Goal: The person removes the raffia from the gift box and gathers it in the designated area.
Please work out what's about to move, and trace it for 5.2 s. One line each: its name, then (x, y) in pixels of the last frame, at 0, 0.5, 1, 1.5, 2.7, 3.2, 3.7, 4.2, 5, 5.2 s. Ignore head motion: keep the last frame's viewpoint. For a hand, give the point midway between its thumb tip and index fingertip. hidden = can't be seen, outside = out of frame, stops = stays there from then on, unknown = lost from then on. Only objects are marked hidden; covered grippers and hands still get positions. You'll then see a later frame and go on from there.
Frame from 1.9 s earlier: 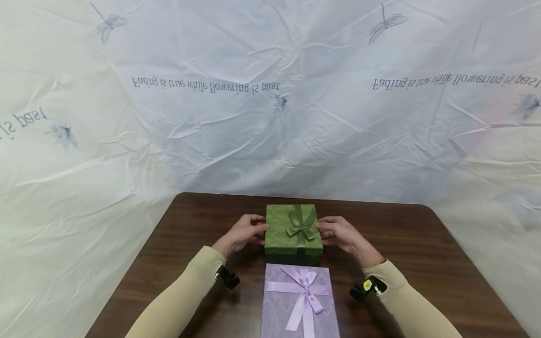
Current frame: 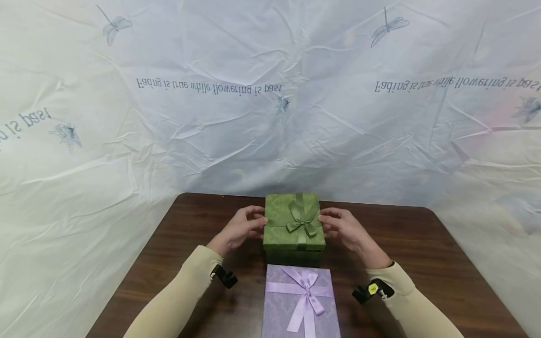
green gift box lid with ribbon: (293, 220) (294, 217) (295, 215) (294, 213) (293, 210) (292, 209) (293, 208) stops
right hand: (322, 216) (323, 214) (325, 210) (325, 208) (325, 206) (325, 207) (326, 207) stops

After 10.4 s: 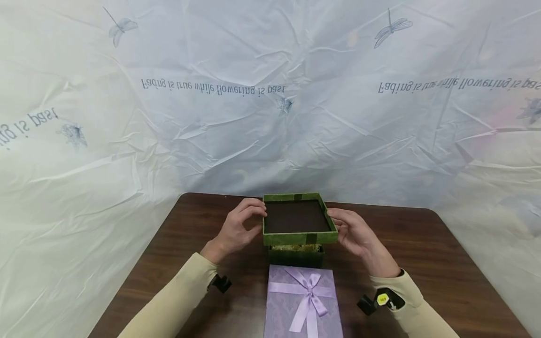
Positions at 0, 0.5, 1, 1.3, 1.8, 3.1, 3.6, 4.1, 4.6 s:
green gift box lid with ribbon: (298, 218) (297, 216) (296, 214) (295, 214) (297, 215) (296, 217) (290, 215) (279, 217) (269, 217)
left hand: (265, 220) (264, 218) (262, 214) (260, 213) (262, 211) (266, 214) (262, 212) (252, 211) (243, 212)
right hand: (329, 213) (328, 212) (326, 208) (326, 209) (327, 209) (327, 210) (323, 210) (312, 213) (302, 215)

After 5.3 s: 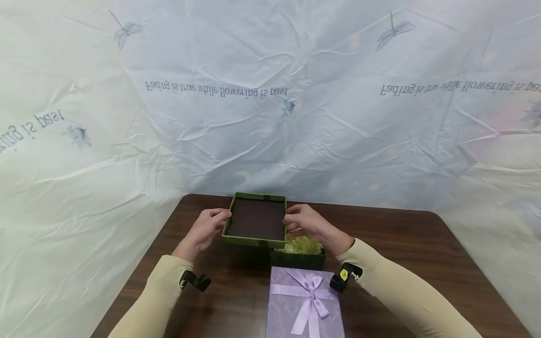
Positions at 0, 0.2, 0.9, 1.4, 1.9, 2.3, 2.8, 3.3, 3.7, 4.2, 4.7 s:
green gift box lid with ribbon: (256, 220) (252, 220) (245, 223) (241, 225) (236, 226) (232, 229) (229, 232) (229, 233) (228, 235) stops
left hand: (230, 213) (228, 213) (220, 216) (217, 219) (212, 221) (207, 222) (205, 225) (205, 228) (205, 230) stops
right hand: (286, 216) (283, 217) (274, 219) (269, 221) (264, 223) (259, 224) (255, 227) (253, 233) (251, 233) (248, 231) (247, 231)

